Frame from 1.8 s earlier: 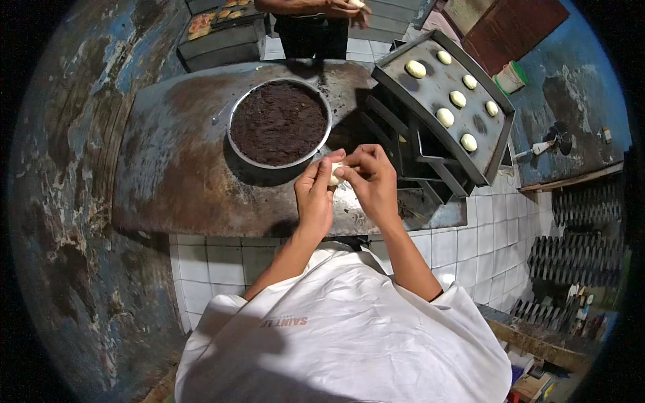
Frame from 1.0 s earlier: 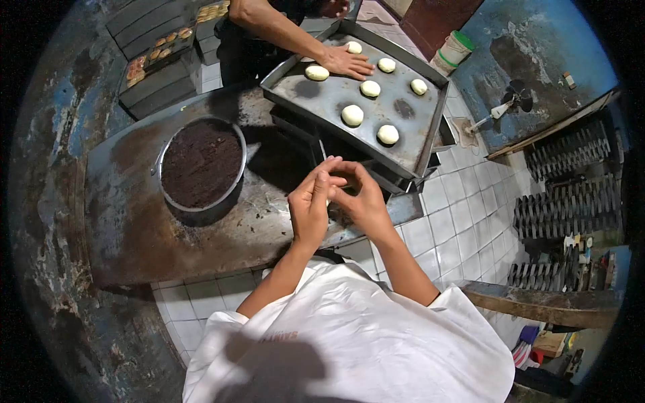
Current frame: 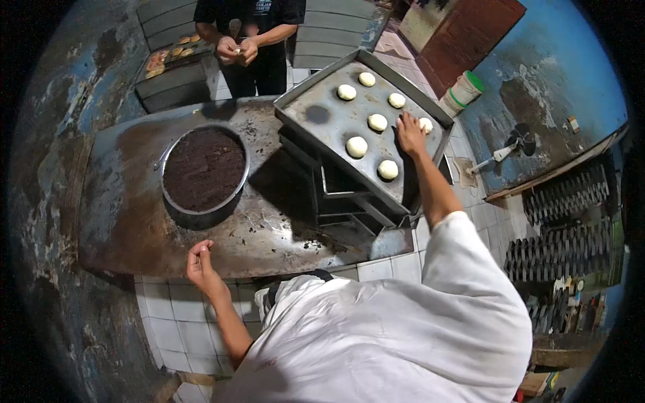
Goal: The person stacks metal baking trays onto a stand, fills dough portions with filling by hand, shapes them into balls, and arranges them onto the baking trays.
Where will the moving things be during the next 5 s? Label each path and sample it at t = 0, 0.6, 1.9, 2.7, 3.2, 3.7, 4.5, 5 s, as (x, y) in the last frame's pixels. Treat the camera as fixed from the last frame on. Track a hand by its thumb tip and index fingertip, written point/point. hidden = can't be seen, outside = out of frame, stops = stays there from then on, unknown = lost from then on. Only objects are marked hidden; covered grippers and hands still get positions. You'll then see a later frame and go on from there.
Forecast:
metal baking tray: (365, 123) (377, 116) (385, 113) (378, 121) stops
pale dough ball: hidden hidden (349, 166) (315, 241) (234, 254) (185, 244) (187, 233) (278, 226)
metal spoon: hidden hidden hidden hidden hidden hidden (193, 201) (317, 245)
left hand: (202, 245)/(206, 243) (290, 196)/(293, 194) (346, 162)/(346, 157) (303, 241)/(305, 230) (216, 246)/(224, 243) (171, 240)/(177, 238) (174, 230)/(180, 226) (254, 218)/(271, 211)
right hand: (395, 121)/(402, 111) (390, 175)/(395, 166) (400, 159)/(405, 154) (339, 225)/(327, 221) (333, 243)/(340, 238) (251, 206)/(246, 199) (213, 205)/(219, 203) (326, 249)/(331, 251)

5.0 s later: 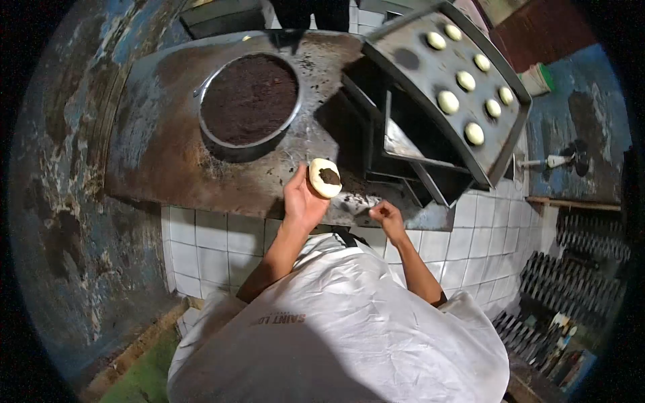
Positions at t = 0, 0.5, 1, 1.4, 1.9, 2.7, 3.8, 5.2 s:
pale dough ball: (324, 177) (357, 195) (330, 183) (293, 166) (276, 167) (267, 176) (353, 185) hidden
metal spoon: (361, 205) hidden hidden hidden hidden (315, 262) hidden hidden
left hand: (299, 164)/(320, 160) (344, 182)/(368, 180) (337, 212)/(331, 181) (258, 182)/(268, 168) (230, 176)/(238, 162) (211, 185)/(229, 182) (360, 183)/(365, 183) (264, 231)/(267, 224)
right hand: (369, 210)/(374, 213) (389, 195)/(374, 183) (357, 207)/(353, 190) (292, 205)/(289, 186) (245, 200)/(247, 187) (242, 200)/(238, 185) (374, 208)/(377, 187) (393, 123)/(393, 89)

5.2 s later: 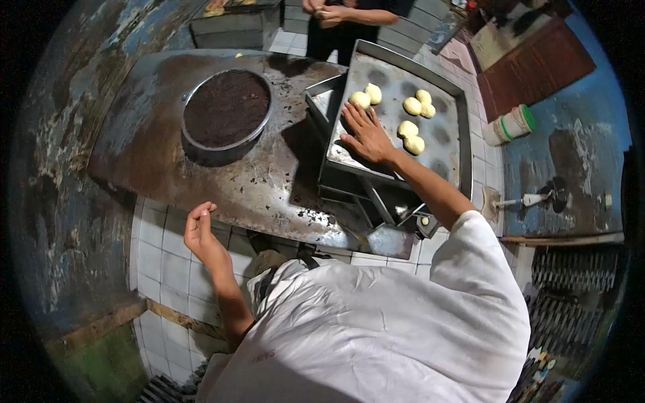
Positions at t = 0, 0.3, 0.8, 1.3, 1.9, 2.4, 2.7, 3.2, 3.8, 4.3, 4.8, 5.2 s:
pale dough ball: (414, 144) (416, 138) (424, 171) (339, 194) (226, 187) (191, 174) (185, 173) (234, 155) (313, 199) (315, 200) (287, 193) (254, 172)
metal spoon: hidden hidden hidden hidden (330, 223) (223, 130) (233, 136) (248, 165) hidden hidden hidden hidden
left hand: (205, 212)/(210, 207) (200, 210)/(204, 204) (387, 178)/(389, 176) (344, 191)/(350, 183) (201, 172)/(216, 169) (168, 162)/(181, 162) (165, 165)/(175, 162) (214, 143)/(226, 138) (283, 170)/(316, 179) (313, 214)/(311, 190) (263, 173)/(287, 174) (244, 160)/(253, 154)
right hand: (343, 137)/(347, 107) (411, 138)/(417, 130) (443, 175)/(435, 170) (361, 184)/(350, 190) (336, 229)/(338, 221) (233, 127)/(233, 126) (242, 132)/(246, 130) (248, 173)/(252, 172) (337, 201)/(336, 195) (326, 216)/(328, 193) (295, 194)/(303, 184) (249, 187)/(255, 164)

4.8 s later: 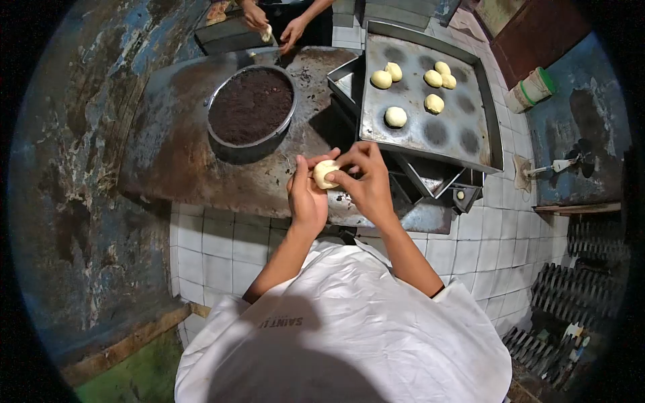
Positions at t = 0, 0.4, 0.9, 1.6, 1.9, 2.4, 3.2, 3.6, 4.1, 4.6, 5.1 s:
pale dough ball: (326, 174) (295, 158) (281, 158) (298, 163) (338, 168) (437, 145) (444, 137) stops
pale dough ball: (433, 104) (433, 104) (433, 104) (433, 104) (433, 104) (433, 104) (433, 104) (446, 106) (413, 162) (311, 187) (244, 178)
metal spoon: hidden hidden hidden hidden hidden (401, 194) (401, 194) (401, 194) (380, 198) (367, 201) (314, 161)
left hand: (299, 158)/(324, 156) (279, 148)/(287, 141) (252, 151)/(267, 140) (280, 142)/(289, 146) (327, 139)/(340, 153) (383, 161)/(392, 159) (290, 203)/(294, 199) (382, 143)/(384, 142) (407, 152)/(409, 152) (282, 173)/(303, 169) (221, 163)/(234, 163)
right hand: (334, 174)/(340, 164) (288, 172)/(291, 149) (271, 157)/(279, 145) (288, 162)/(292, 149) (337, 172)/(342, 160) (443, 156)/(441, 137) (432, 108)/(431, 87) (452, 102)/(447, 102) (424, 138)/(419, 145) (372, 200)/(381, 192) (290, 135)/(290, 131)

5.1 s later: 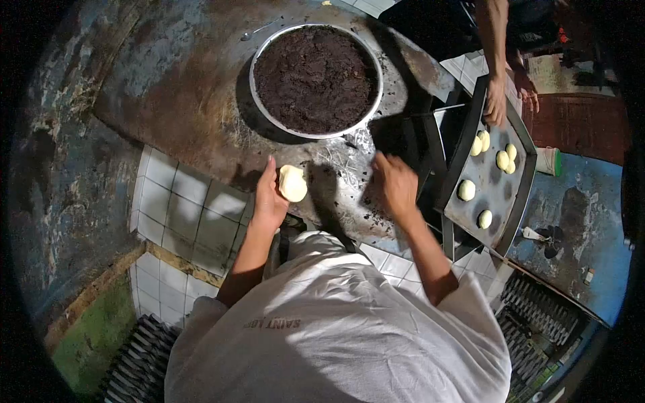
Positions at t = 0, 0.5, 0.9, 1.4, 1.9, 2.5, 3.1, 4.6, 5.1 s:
pale dough ball: (292, 183) (270, 174) (335, 172) (411, 227) (415, 246) (409, 237) (390, 228) (435, 250) (485, 269)
metal spoon: (371, 185) (333, 115) (349, 180) (399, 234) hidden hidden hidden hidden hidden
left hand: (272, 159)/(286, 160) (253, 160)/(262, 157) (314, 157)/(328, 154) (404, 206)/(419, 214) (416, 241)/(420, 234) (409, 238)/(407, 217) (385, 214)/(394, 206) (449, 238)/(448, 246) (490, 287)/(492, 277)
right hand: (378, 168)/(379, 162) (349, 118)/(350, 115) (358, 189)/(363, 187) (403, 242)/(401, 241) (430, 257)/(420, 239) (417, 264)/(431, 248) (394, 259)/(413, 237) (442, 263)/(455, 253) (486, 280)/(487, 268)

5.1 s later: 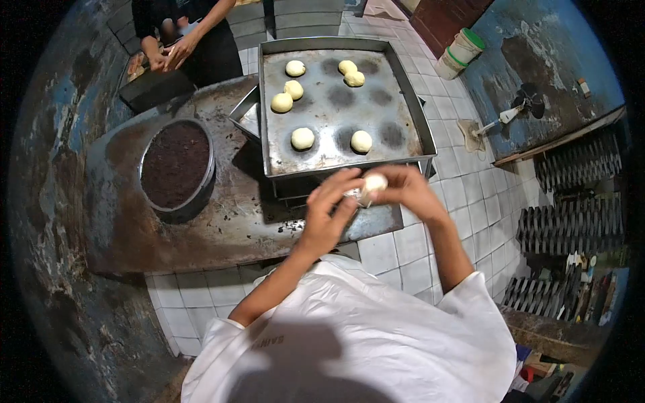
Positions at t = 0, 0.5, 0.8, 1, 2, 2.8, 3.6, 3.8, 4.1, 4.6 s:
pale dough ball: (374, 184) (390, 149) (396, 134) stops
pale dough ball: (354, 79) (354, 79) (354, 79) (351, 78) (285, 207) (170, 234) (183, 219) (216, 211) (257, 209) (267, 226)
metal spoon: hidden hidden hidden hidden hidden (180, 191) (176, 207) (234, 213) (314, 221) (316, 221)
left hand: (356, 199)/(363, 185) (225, 221)/(230, 215) (209, 252)/(212, 246) (219, 230)/(222, 227) (268, 203)/(278, 192) (153, 230)/(162, 225) (164, 216)/(171, 208) (196, 208)/(206, 199) (224, 204)/(246, 193) (233, 220)/(257, 210)
right hand: (373, 194)/(367, 182) (377, 113)/(381, 91) (369, 103)/(371, 83) (355, 82)/(353, 71) (296, 187)/(283, 201) (190, 186)/(186, 183) (185, 207)/(189, 204) (242, 219)/(246, 217) (323, 226)/(323, 228) (327, 224)/(325, 232)

